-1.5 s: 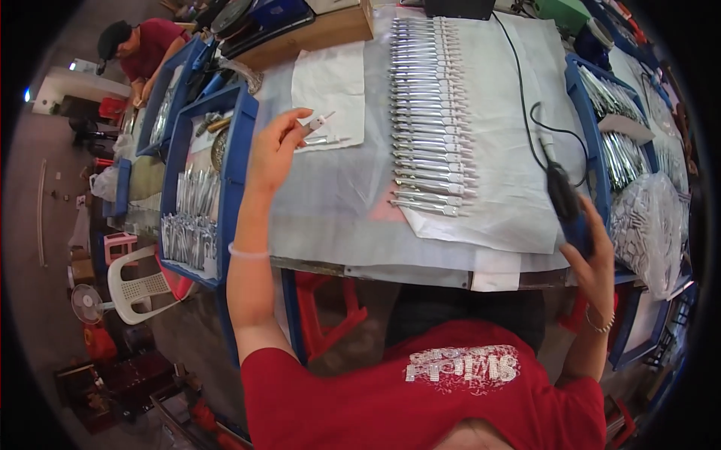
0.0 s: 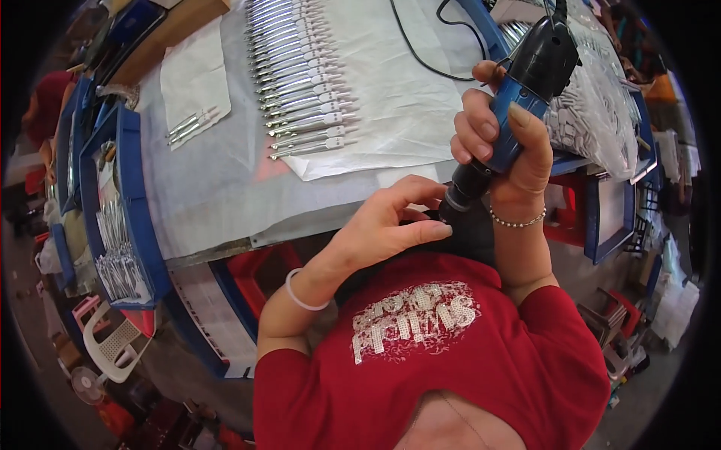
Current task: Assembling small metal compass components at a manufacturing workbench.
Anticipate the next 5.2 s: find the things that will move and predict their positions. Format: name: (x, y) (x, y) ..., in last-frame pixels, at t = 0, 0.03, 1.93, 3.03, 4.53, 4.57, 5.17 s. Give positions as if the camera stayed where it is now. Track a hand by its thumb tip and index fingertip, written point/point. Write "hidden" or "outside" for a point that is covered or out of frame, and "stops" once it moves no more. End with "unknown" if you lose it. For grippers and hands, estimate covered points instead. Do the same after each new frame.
blue and black electric screwdriver: (516, 112) (516, 114) hidden (531, 156) (467, 195) (469, 197) (448, 180)
silver compass with white head: (308, 111) (308, 111) (308, 111) (324, 125) (410, 231) (411, 231) (410, 225)
left hand: (436, 232)/(441, 202) (442, 233)/(447, 205) (456, 228)/(450, 208) (324, 136)/(323, 121) (401, 216)/(426, 228) stops

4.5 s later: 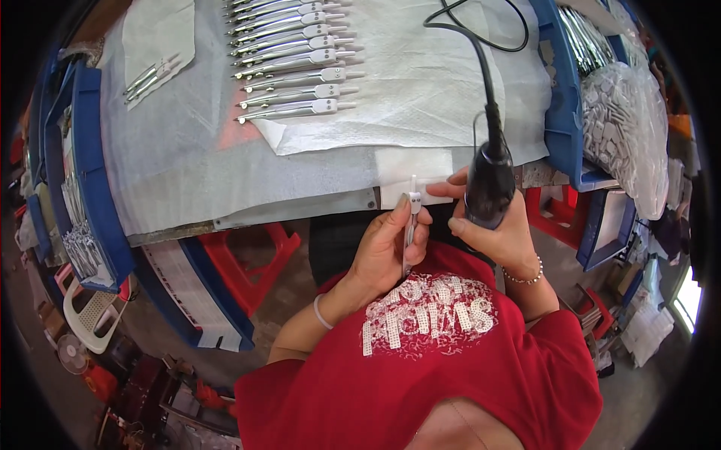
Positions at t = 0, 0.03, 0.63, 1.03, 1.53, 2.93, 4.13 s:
blue and black electric screwdriver: (488, 193) (489, 196) (466, 172) (505, 176) (488, 313) (455, 297) (473, 292)
silver compass with white head: (410, 225) (411, 224) (411, 218) (412, 210) (419, 208) stops
left hand: (399, 199)/(427, 219) (399, 199)/(427, 220) (404, 202)/(430, 222) (417, 211)/(436, 218) (427, 216)/(443, 218) (431, 219)/(443, 228) (427, 215)/(442, 224)
right hand: (452, 222)/(453, 178) (452, 227)/(454, 181) (435, 210)/(439, 163) (459, 212)/(472, 152) (459, 358)/(525, 325) (423, 337)/(468, 300) (442, 344)/(488, 296)

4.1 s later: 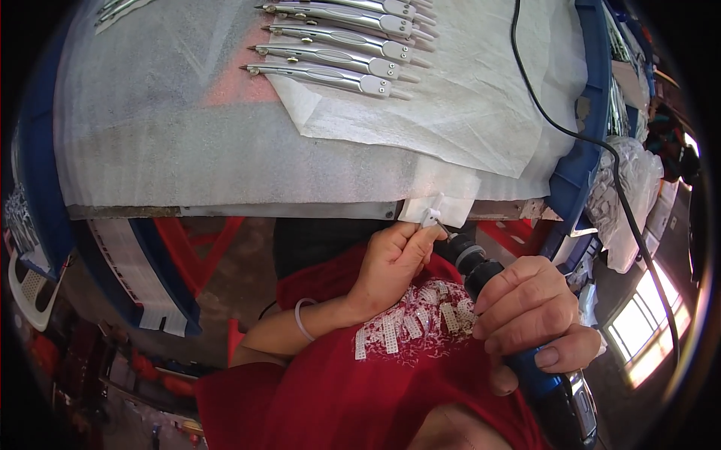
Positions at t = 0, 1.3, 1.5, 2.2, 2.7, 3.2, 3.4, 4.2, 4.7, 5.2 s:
blue and black electric screwdriver: (527, 349) (520, 345) (525, 352) (527, 349) (577, 325) (519, 112) (526, 122) stops
silver compass with white head: (428, 223) (424, 223) (428, 223) (427, 223) (423, 222) (432, 255) (444, 231) (417, 252) (421, 242) (418, 255)
left hand: (431, 230)/(442, 241) (430, 230)/(438, 242) (431, 231)/(439, 240) (429, 232)/(440, 241) (427, 228)/(440, 241) (434, 265)/(442, 253) (446, 237)/(450, 228) (419, 253)/(422, 238) (422, 251)/(426, 239) (416, 262)/(418, 250)
right hand: (485, 386)/(543, 355) (480, 384)/(538, 351) (478, 386)/(534, 352) (484, 382)/(545, 349) (532, 355)/(607, 258) (492, 157)/(524, 127) (433, 266)/(433, 262) (407, 278)/(411, 281) (400, 272)/(410, 277) (401, 286)/(406, 288)

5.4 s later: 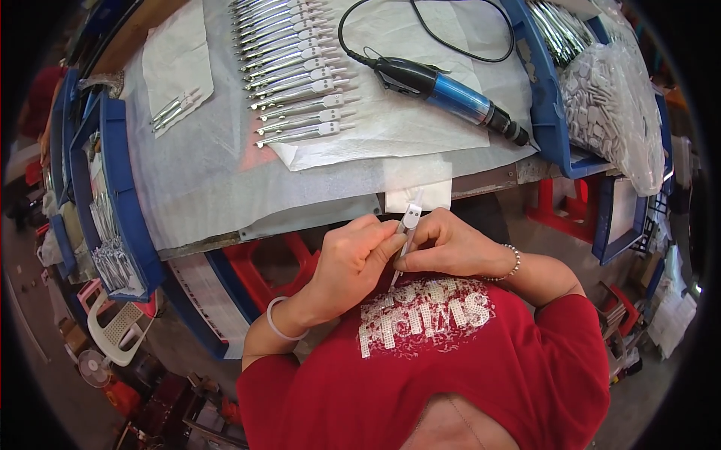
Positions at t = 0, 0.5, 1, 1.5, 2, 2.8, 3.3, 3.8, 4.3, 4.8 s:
blue and black electric screwdriver: (453, 96) (453, 96) (453, 96) (447, 96) (467, 95) (465, 117) (559, 157) (547, 164) (559, 196) (560, 227)
silver compass with white head: (406, 236) (398, 227) (387, 227) (361, 229) (351, 234) (346, 199) (167, 94) (179, 96) (165, 100) (165, 100)
silver compass with white head: (295, 77) (295, 77) (295, 77) (295, 77) (295, 77) (295, 77) (295, 77) (295, 77) (295, 77) (310, 79)
left hand: (397, 238)/(399, 227) (390, 229)/(390, 214) (380, 221)/(409, 209) (343, 229)/(373, 214) (338, 229)/(368, 226) (341, 217)/(335, 189) (172, 94)/(170, 88) (181, 96)/(184, 90) (225, 82)/(232, 72) (304, 99)/(305, 87)
right hand: (402, 266)/(415, 270) (392, 251)/(396, 262) (388, 251)/(392, 263) (468, 135)/(471, 104) (480, 125)/(476, 69) (472, 160)/(402, 95) (557, 218)/(524, 125) (527, 228)/(502, 140) (538, 262)/(513, 165) (523, 296)/(507, 211)

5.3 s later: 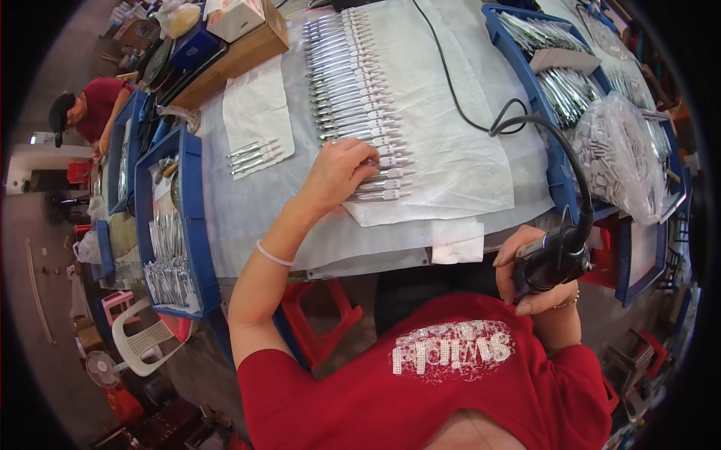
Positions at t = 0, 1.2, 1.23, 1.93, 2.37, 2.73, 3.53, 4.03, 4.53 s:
blue and black electric screwdriver: (543, 265) (543, 241) (540, 241) (487, 238) (496, 227) (504, 283) (477, 292) (470, 284) (476, 272)
silver compass with white head: (372, 161) (454, 278) (455, 277) (453, 270) (456, 269) (458, 267) stops
left hand: (373, 169)/(373, 160) (451, 280)/(463, 279) (453, 278)/(466, 279) (445, 260)/(465, 274) (460, 268)/(473, 272) stops
right hand: (520, 319)/(507, 258) (508, 266)/(513, 217) (507, 264)/(513, 217) (467, 267)/(466, 232) (473, 259)/(474, 223) (502, 330)/(523, 263) (461, 333)/(477, 295) (460, 320)/(475, 279) (463, 323)/(483, 269)

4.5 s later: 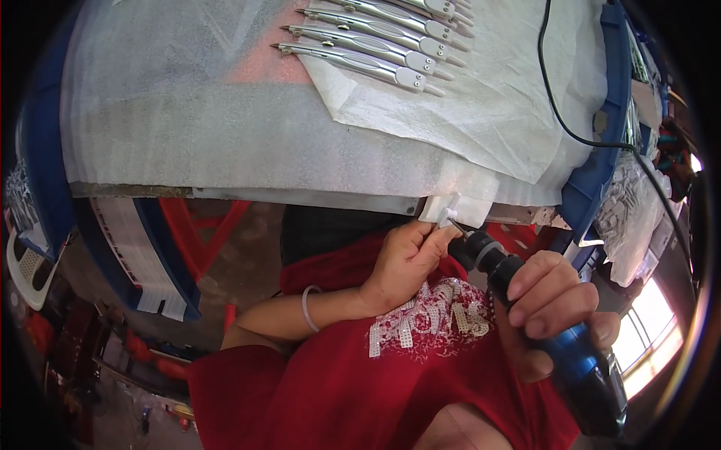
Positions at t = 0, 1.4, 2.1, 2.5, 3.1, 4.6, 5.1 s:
blue and black electric screwdriver: (546, 326) (535, 353) (540, 351) (533, 354) (544, 354) (528, 350) (546, 342)
right hand: (494, 381)/(578, 353) (481, 377)/(556, 361) (497, 388)/(567, 366) (491, 381)/(548, 355) (497, 391)/(569, 367) (486, 385)/(555, 357) (503, 383)/(578, 352)

